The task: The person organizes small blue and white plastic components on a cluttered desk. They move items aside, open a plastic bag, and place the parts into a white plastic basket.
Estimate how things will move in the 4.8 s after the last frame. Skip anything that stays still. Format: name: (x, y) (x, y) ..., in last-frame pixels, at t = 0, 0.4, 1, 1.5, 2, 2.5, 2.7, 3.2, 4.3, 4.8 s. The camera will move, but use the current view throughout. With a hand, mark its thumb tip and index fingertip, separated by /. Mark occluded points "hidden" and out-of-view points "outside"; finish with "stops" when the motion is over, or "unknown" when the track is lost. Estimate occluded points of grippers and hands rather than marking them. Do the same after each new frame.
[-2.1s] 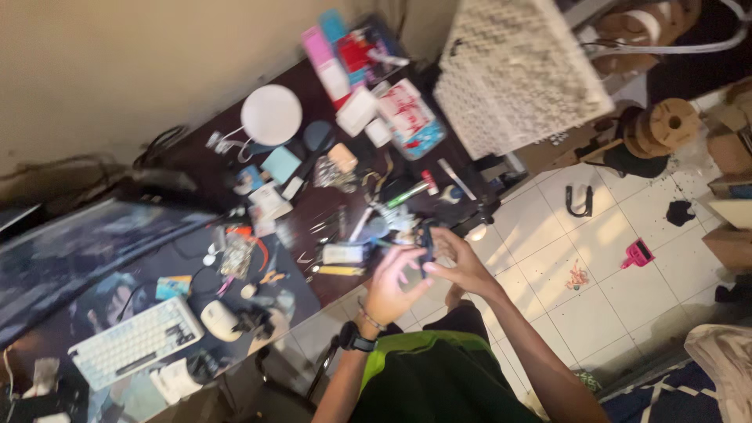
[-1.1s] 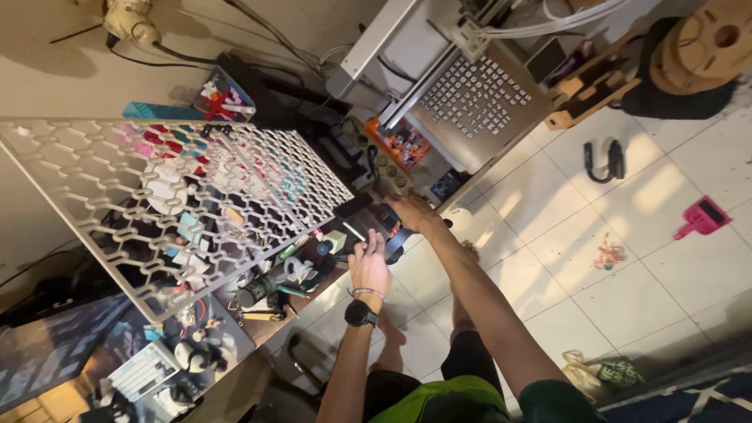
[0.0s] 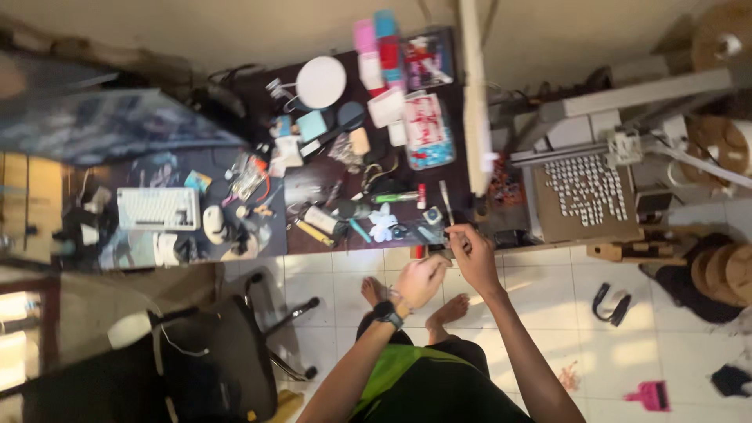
black headphones: (471, 259) (496, 275) stops
black strap with mount: (385, 182) (385, 182) (427, 207) (384, 188) (287, 201) (191, 267) (132, 287) (31, 331) outside hidden
left hand: (442, 267)/(446, 265) (296, 257)/(311, 262) (294, 251)/(309, 250) (305, 244)/(291, 217) (199, 273)/(172, 260) (68, 353)/(61, 339) (6, 386)/(1, 375) outside outside (50, 341)/(64, 339)
right hand: (452, 236)/(448, 232) (372, 217)/(369, 209) (398, 221)/(398, 202) (346, 226)/(349, 203) (238, 281)/(231, 251) (114, 328)/(111, 316) outside outside outside (17, 351)/(15, 347)

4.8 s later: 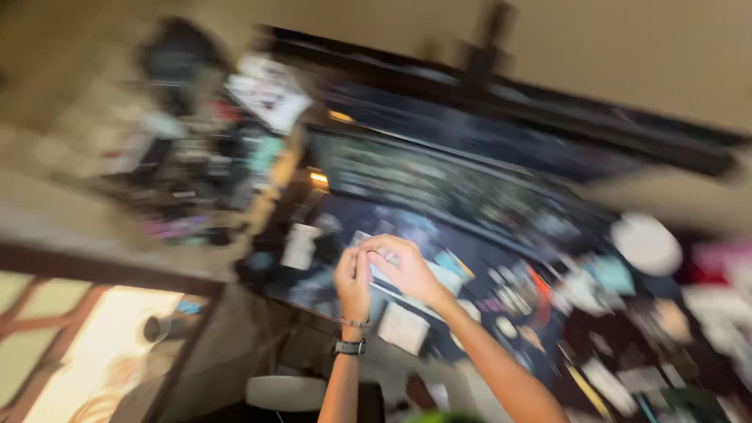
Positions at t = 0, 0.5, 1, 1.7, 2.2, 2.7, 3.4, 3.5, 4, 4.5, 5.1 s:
folded white paper slip: hidden hidden (599, 282) (594, 325) (589, 310) (598, 312) (578, 313) (576, 313) (564, 314) stops
digital caliper: (639, 292) (639, 292) (639, 292) (639, 292) (632, 295) (632, 301) (702, 273) (700, 273) (680, 270) (708, 266) (708, 266)
left hand: (362, 251)/(370, 257) (579, 342)/(583, 334) (588, 295)/(592, 289) (573, 329)/(582, 326) (573, 333)/(580, 324) (591, 320)/(601, 312) (634, 314)/(648, 290) (636, 311)/(652, 284) (616, 321)/(629, 294) (613, 328)/(620, 297) (608, 325)/(616, 297)
right hand: (374, 254)/(368, 246) (644, 386)/(628, 373) (684, 393)/(675, 381) (614, 334)/(616, 332) (652, 304)/(648, 287) (641, 306)/(640, 289) (716, 259)/(737, 245) (710, 262)/(730, 249) (692, 269)/(706, 249) (689, 297)/(680, 280) (648, 290)/(650, 273)

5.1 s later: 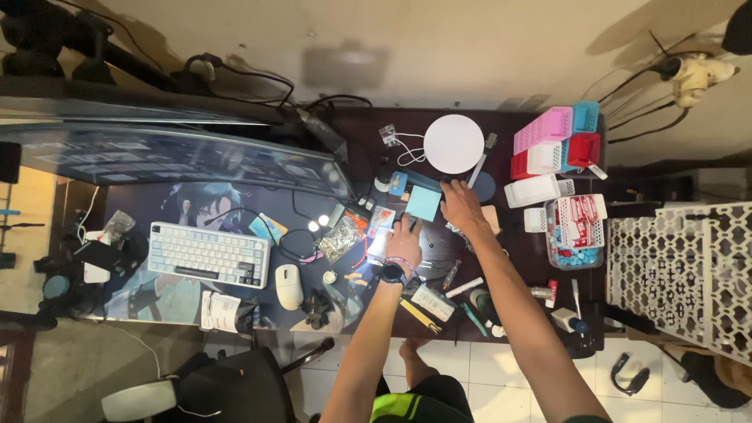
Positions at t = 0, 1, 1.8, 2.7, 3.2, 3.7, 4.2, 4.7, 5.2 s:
folded white paper slip: (378, 247) (395, 238) (389, 247) (389, 241) (398, 248) (404, 244) (404, 246) (422, 238) (425, 227)
red and white picture card: (382, 220) (382, 220) (382, 220) (382, 220) (382, 220) (382, 220) (382, 220) (382, 220) (388, 244)
left hand: (415, 247)/(418, 217) (393, 246)/(399, 234) (385, 252)/(389, 241) (392, 270)/(393, 257) (393, 278)/(396, 264) (397, 274)/(400, 260) (394, 273)/(402, 257) (388, 245)/(384, 224) (382, 249)/(377, 234)
right hand: (443, 202)/(443, 183) (414, 160)/(416, 157) (434, 157)/(430, 147) (423, 196)/(429, 181) (406, 183)/(409, 169) (413, 194)/(411, 173) (410, 205)/(415, 180) (439, 274)/(437, 258) (419, 258)/(419, 247)

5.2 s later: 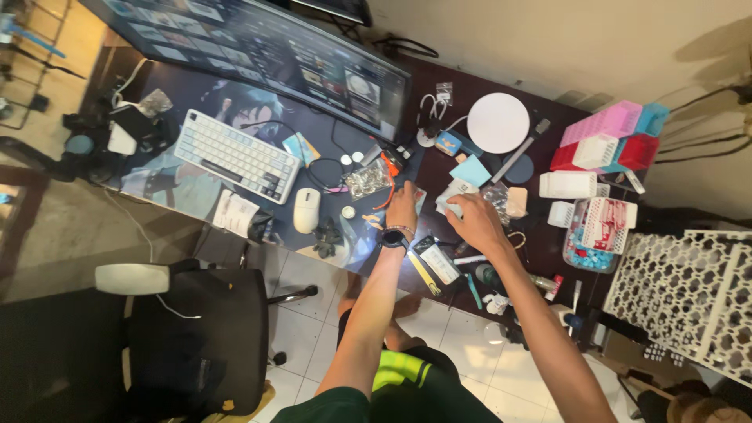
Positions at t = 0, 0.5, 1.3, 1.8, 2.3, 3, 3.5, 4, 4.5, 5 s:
red and white picture card: (417, 197) (305, 145) (321, 131) stops
black mailer with square white label: (242, 216) (242, 216) (242, 216) (242, 216) (242, 216) (242, 216) (242, 216) (243, 203) (319, 231) (379, 282)
left hand: (410, 201)/(410, 185) (298, 142)/(294, 126) (341, 180)/(349, 178) (326, 223)/(338, 197) (316, 213)/(331, 201) (302, 263)/(308, 245) (255, 260)/(258, 243) (224, 224)/(230, 193) (292, 256)/(310, 235) (362, 290)/(376, 278)
right hand: (449, 212)/(451, 203) (385, 199)/(385, 196) (384, 182)/(404, 175) (373, 240)/(375, 236) (366, 263)/(368, 261) (379, 304)/(379, 298) (323, 287)/(323, 284) (253, 244)/(255, 239) (253, 244)/(264, 228) (392, 317)/(409, 317)

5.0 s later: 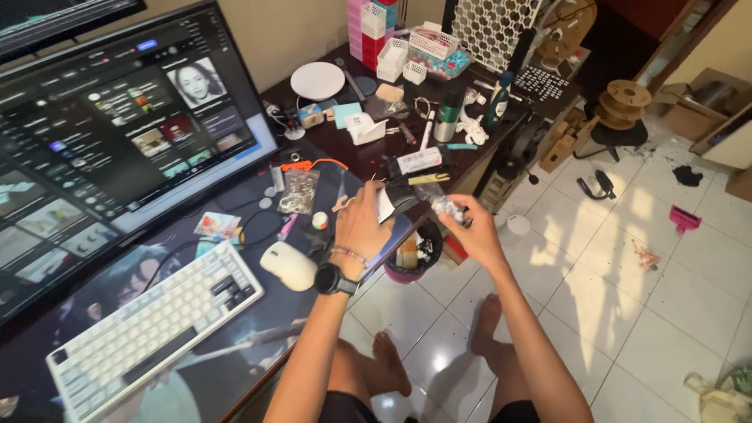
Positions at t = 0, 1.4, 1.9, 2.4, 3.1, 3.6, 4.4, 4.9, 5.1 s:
black mailer with square white label: (390, 202) (352, 174) (360, 155) stops
black mailer with narrow barcode label: (418, 160) (418, 160) (418, 160) (418, 160) (411, 143) (418, 139) (418, 139) (408, 147) (409, 148)
clear bag of blue and white parts: (444, 206) (409, 150) (419, 144) (427, 164) (393, 173) (403, 186) (399, 187) (347, 128) (351, 130)
left hand: (392, 220)/(380, 186) (392, 176)/(385, 151) (426, 139)/(416, 117) (424, 150)/(413, 144) (393, 175)/(385, 162) (410, 193)/(390, 176) (413, 195)/(394, 169) (357, 134)/(347, 121) (354, 137)/(336, 114)
right hand: (441, 219)/(447, 201) (417, 156)/(417, 139) (427, 157)/(417, 150) (435, 173)/(425, 155) (418, 147)/(409, 136) (430, 166)/(428, 165) (423, 172)/(413, 169) (419, 153)/(409, 134) (419, 149)/(412, 136)

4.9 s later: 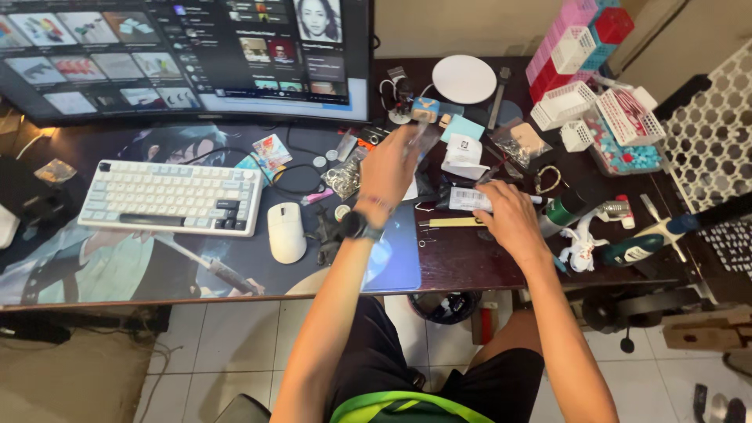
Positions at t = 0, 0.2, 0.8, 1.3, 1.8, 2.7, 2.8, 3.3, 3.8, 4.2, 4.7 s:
black mailer with narrow barcode label: (468, 199) (467, 200) (485, 196) (448, 207) stops
clear bag of blue and white parts: (418, 139) (430, 144) (426, 131) (416, 133) (416, 133) (416, 133) (416, 133) (412, 131) (403, 217) (423, 226) (484, 191)
left hand: (416, 150)/(414, 132) (422, 152)/(419, 118) (418, 171)/(428, 142) (416, 231)/(417, 216) (416, 237)/(414, 216) (414, 239)/(416, 224) (415, 239)/(416, 224) (411, 226)/(410, 209) (416, 230)/(401, 195) (425, 243)/(426, 224) (479, 203)/(484, 187)
right hand: (476, 212)/(480, 186) (477, 208)/(480, 190) (491, 205)/(498, 189) (456, 216)/(460, 201) (414, 201)/(414, 188) (441, 119)/(442, 110) (448, 119)/(454, 109) (427, 113)/(434, 113) (428, 192)/(435, 187) (453, 218)/(452, 207) (572, 116)/(568, 103)

